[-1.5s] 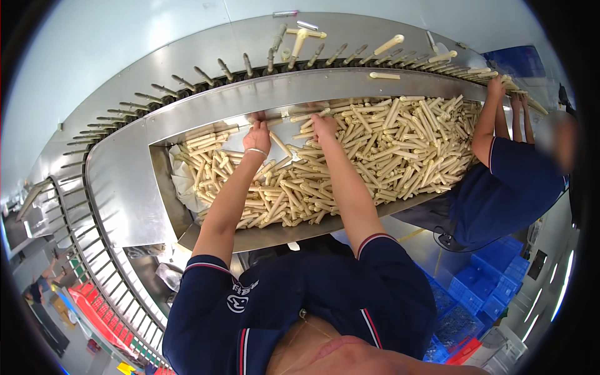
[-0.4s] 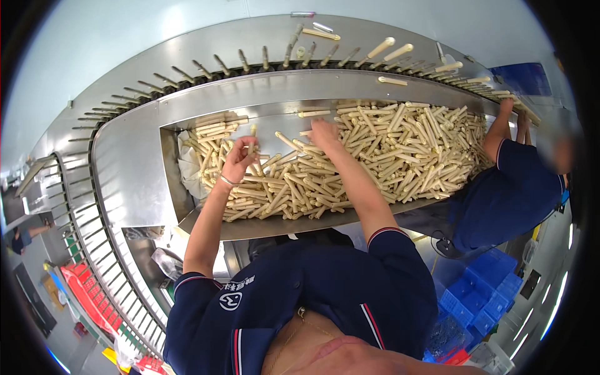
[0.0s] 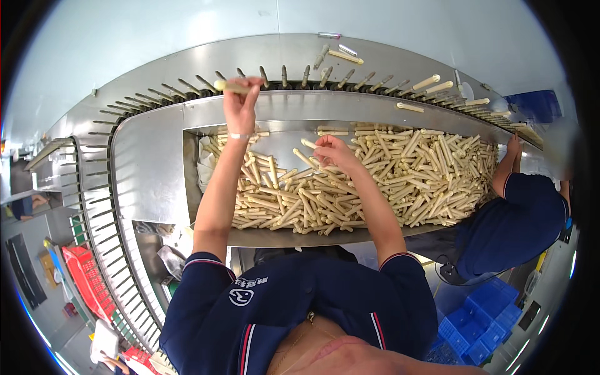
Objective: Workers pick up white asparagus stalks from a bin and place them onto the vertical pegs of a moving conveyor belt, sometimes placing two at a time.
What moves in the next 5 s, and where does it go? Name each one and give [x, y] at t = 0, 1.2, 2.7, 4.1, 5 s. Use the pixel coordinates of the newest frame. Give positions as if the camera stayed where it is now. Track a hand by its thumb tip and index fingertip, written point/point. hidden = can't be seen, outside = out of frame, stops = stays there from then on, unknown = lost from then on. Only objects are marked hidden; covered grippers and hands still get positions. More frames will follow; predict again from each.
white asparagus stalk: [232, 87] [400, 74] [400, 74] hidden hidden
white asparagus stalk: [310, 144] [364, 67] [364, 67] hidden hidden
white asparagus stalk: hidden [280, 161] [396, 79] stops
white asparagus stalk: hidden hidden [352, 77] [515, 154] [515, 154]
white asparagus stalk: hidden hidden hidden [398, 140] [489, 139]
left hand: [257, 88]/[246, 84] [283, 167]/[276, 166] [336, 74]/[325, 67] [313, 159]/[314, 153] [311, 145]/[312, 125]
right hand: [318, 150]/[317, 145] [302, 160]/[307, 155] [405, 156]/[417, 153] [401, 138]/[396, 138] [378, 131]/[384, 135]

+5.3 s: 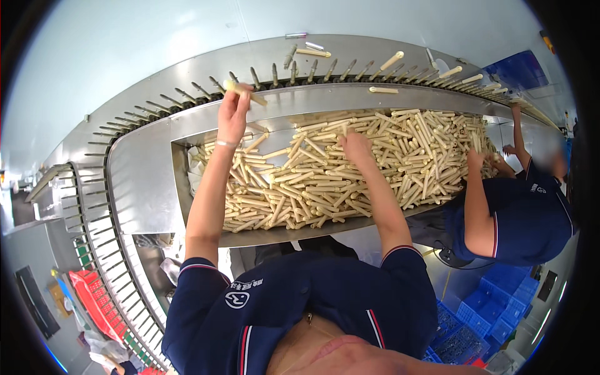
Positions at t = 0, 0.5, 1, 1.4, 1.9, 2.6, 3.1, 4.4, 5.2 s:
white asparagus stalk: [244, 92] [298, 60] [431, 67] [431, 67] [431, 67] [431, 67] [431, 67] hidden hidden
white asparagus stalk: [344, 132] [359, 76] [355, 61] [423, 64] [423, 64] [423, 64] [423, 64] hidden hidden
white asparagus stalk: hidden hidden hidden [284, 137] [258, 57] [332, 57] [332, 57] [332, 57] hidden
white asparagus stalk: hidden hidden hidden hidden hidden [351, 50] [365, 59] [365, 59] hidden
left hand: [246, 94]/[249, 90] [300, 71]/[293, 65] [296, 144]/[293, 141] [282, 149]/[278, 142] [275, 64]/[268, 59] [288, 134]/[288, 130] [282, 146]/[280, 140] [295, 138]/[292, 134] [293, 62]/[287, 61]
right hand: [342, 136]/[350, 137] [329, 76]/[332, 75] [339, 62]/[352, 61] [308, 141]/[303, 138] [322, 151]/[318, 150] [345, 63]/[350, 64] [323, 143]/[323, 144] [331, 127]/[331, 121] [351, 91]/[348, 85]

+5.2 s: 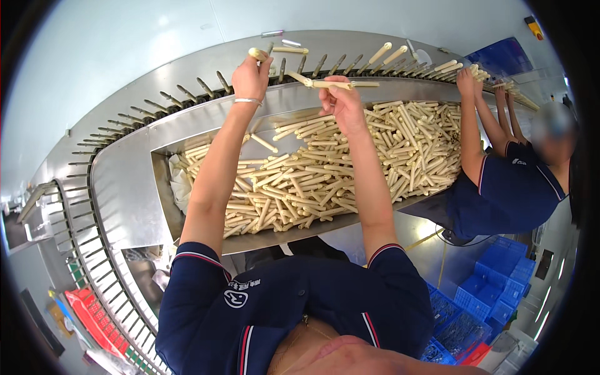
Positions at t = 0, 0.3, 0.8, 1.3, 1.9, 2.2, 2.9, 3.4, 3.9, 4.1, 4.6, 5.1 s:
white asparagus stalk: [258, 55] [300, 49] [413, 44] [413, 44] [413, 44] [413, 44] [413, 44] [413, 44] [413, 44] [413, 44] hidden hidden
white asparagus stalk: [333, 84] [355, 96] [384, 115] [360, 31] [455, 66] [455, 66] [455, 66] [455, 66] [455, 66] [455, 66] [455, 66] hidden
white asparagus stalk: [300, 78] [330, 103] [385, 109] [322, 44] [400, 43] [449, 64] [449, 64] [449, 64] [449, 64] [449, 64] [449, 64] hidden
white asparagus stalk: hidden hidden hidden hidden hidden hidden [415, 54] [448, 67] stops
white asparagus stalk: hidden hidden hidden hidden hidden hidden hidden hidden [402, 76] [397, 54] [476, 67] [476, 67]
white asparagus stalk: hidden hidden hidden hidden hidden hidden hidden hidden hidden hidden [411, 89] [389, 85]
white asparagus stalk: hidden hidden hidden hidden hidden hidden hidden hidden hidden hidden [391, 109] [364, 102]
left hand: [270, 59]/[264, 58] [294, 59]/[286, 54] [340, 132]/[338, 117] [286, 84]/[281, 79] [359, 54]/[350, 48] [383, 95]/[377, 89] [356, 152]/[351, 150] [343, 158]/[340, 151] [347, 81]/[342, 77] [352, 53]/[343, 51] [392, 118]/[384, 110] [371, 113]/[362, 111]
right hand: [333, 86]/[329, 80] [360, 98]/[349, 92] [370, 118]/[364, 110] [342, 44]/[365, 20] [403, 102]/[407, 95] [387, 121]/[389, 117] [393, 53]/[391, 52] [384, 91]/[385, 87] [390, 134]/[382, 120] [398, 116]/[394, 98] [406, 98]/[402, 84] [388, 90]/[384, 82]

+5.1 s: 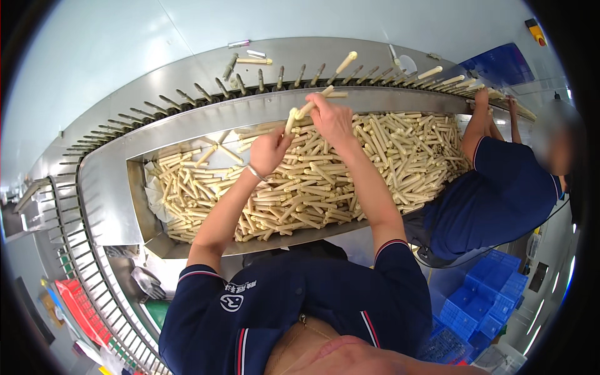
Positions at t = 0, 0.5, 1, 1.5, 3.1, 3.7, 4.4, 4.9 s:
white asparagus stalk: [314, 102] [346, 58] [366, 67] [387, 61] [387, 61] hidden hidden hidden
white asparagus stalk: [291, 122] [254, 89] [274, 59] [449, 83] [449, 83] [449, 83] [449, 83] hidden
white asparagus stalk: hidden hidden hidden hidden [325, 70] [448, 81] stops
white asparagus stalk: hidden hidden hidden hidden hidden [367, 90] [436, 78] [436, 78]
white asparagus stalk: hidden hidden hidden hidden hidden hidden [295, 59] [332, 57]
left hand: [292, 137]/[285, 133] [268, 107]/[270, 112] [283, 68]/[278, 66] [315, 118]/[314, 114] [308, 83]/[300, 74] [313, 150]/[306, 145] [299, 74]/[292, 63] [280, 148]/[279, 145]
right hand: [313, 108]/[306, 99] [332, 57]/[330, 60] [349, 83]/[362, 76] [342, 136]/[343, 133] [341, 124]/[344, 128] [330, 95]/[330, 95] [337, 108]/[344, 106] [331, 128]/[338, 138]

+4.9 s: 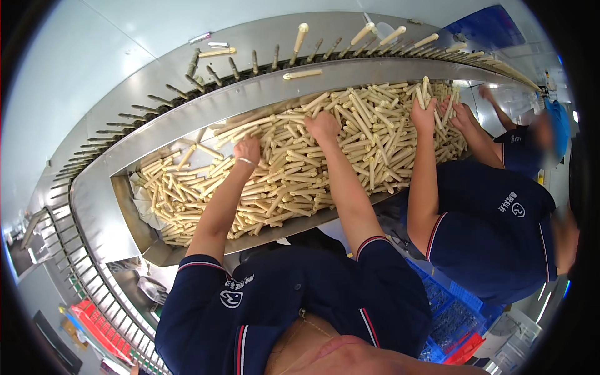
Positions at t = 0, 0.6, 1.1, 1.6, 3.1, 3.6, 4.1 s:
white asparagus stalk: hidden [242, 32] [434, 65] [434, 65] [434, 65] [434, 65] hidden
white asparagus stalk: hidden [66, 196] [203, 61] [389, 72] [389, 72] [389, 72] hidden
white asparagus stalk: hidden hidden hidden [314, 112] [376, 62] stops
white asparagus stalk: hidden hidden hidden hidden [219, 59] [411, 49] [411, 49]
white asparagus stalk: hidden hidden hidden hidden [268, 117] [261, 86] [253, 53]
white asparagus stalk: hidden hidden hidden hidden [245, 116] [240, 128] [132, 139]
left hand: [256, 145]/[255, 142] [216, 92]/[214, 89] [267, 56]/[257, 49] [259, 143]/[264, 135] [224, 74]/[214, 65] [250, 143]/[264, 140] [171, 127]/[177, 126]
right hand: [308, 118]/[318, 128] [262, 43]/[262, 42] [301, 76]/[311, 69] [314, 138]/[323, 140] [275, 132]/[283, 129] [274, 109]/[282, 107] [249, 61]/[260, 58]

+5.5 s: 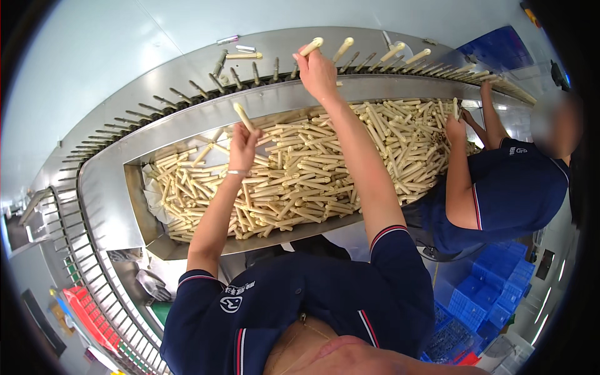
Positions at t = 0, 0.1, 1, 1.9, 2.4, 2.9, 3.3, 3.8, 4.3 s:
white asparagus stalk: [310, 47] [306, 51] [452, 98] [452, 98] [452, 98] [452, 98] hidden hidden hidden
white asparagus stalk: [244, 117] [222, 107] [422, 86] [422, 86] [422, 86] [422, 86] [422, 86] [422, 86] hidden
white asparagus stalk: hidden hidden hidden [227, 124] [237, 58] [296, 67] stops
white asparagus stalk: hidden hidden hidden hidden [312, 118] [316, 71] [288, 49] [326, 50] [326, 50]
left hand: [258, 130]/[254, 128] [244, 108]/[237, 104] [269, 134]/[269, 128] [237, 143]/[234, 129] [256, 63]/[245, 59] [292, 135]/[287, 120] [268, 169]/[266, 161] [248, 166]/[248, 163] [253, 149]/[249, 142]
right hand: [295, 55]/[304, 54] [301, 63]/[311, 61] [321, 134]/[323, 133] [307, 123]/[309, 119] [318, 136]/[320, 133] [301, 81]/[301, 77] [276, 66]/[289, 60] [291, 147]/[296, 145] [305, 66]/[297, 53]

